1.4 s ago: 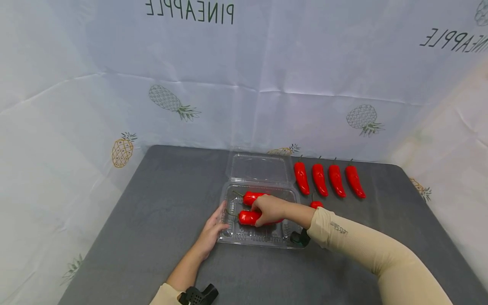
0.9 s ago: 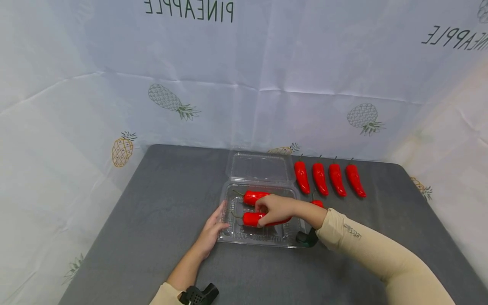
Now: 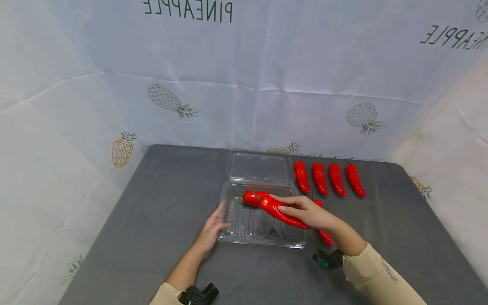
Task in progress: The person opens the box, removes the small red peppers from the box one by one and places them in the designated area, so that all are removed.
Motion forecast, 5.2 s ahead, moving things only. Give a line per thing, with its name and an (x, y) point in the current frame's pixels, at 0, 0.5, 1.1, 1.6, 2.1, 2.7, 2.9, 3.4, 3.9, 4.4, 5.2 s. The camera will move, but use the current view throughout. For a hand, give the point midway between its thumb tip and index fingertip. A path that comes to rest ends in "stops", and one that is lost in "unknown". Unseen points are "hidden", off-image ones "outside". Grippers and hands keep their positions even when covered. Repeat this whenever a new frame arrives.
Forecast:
red chili pepper: (282, 213) (303, 219) (336, 222) (347, 221) (342, 224) stops
right hand: (276, 205) (302, 209) (337, 211) (351, 211) (348, 215) (346, 216) (346, 216) (347, 216) (338, 195) (301, 193) (259, 208)

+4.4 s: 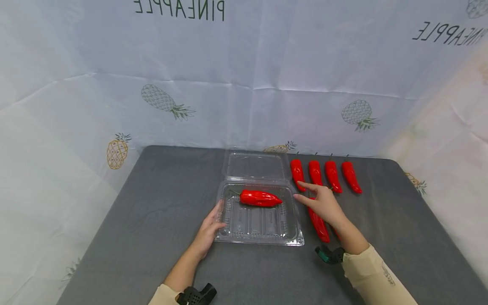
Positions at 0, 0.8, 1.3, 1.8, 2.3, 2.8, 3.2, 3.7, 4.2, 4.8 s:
red chili pepper: (259, 198) (259, 199) (257, 205) (258, 206) (255, 204) (275, 196) (298, 199) (320, 210) (347, 212) (358, 217)
right hand: (297, 192) (255, 207) (251, 207) (252, 209) (245, 206) (269, 189) (296, 191) (322, 199) (353, 206) (365, 211)

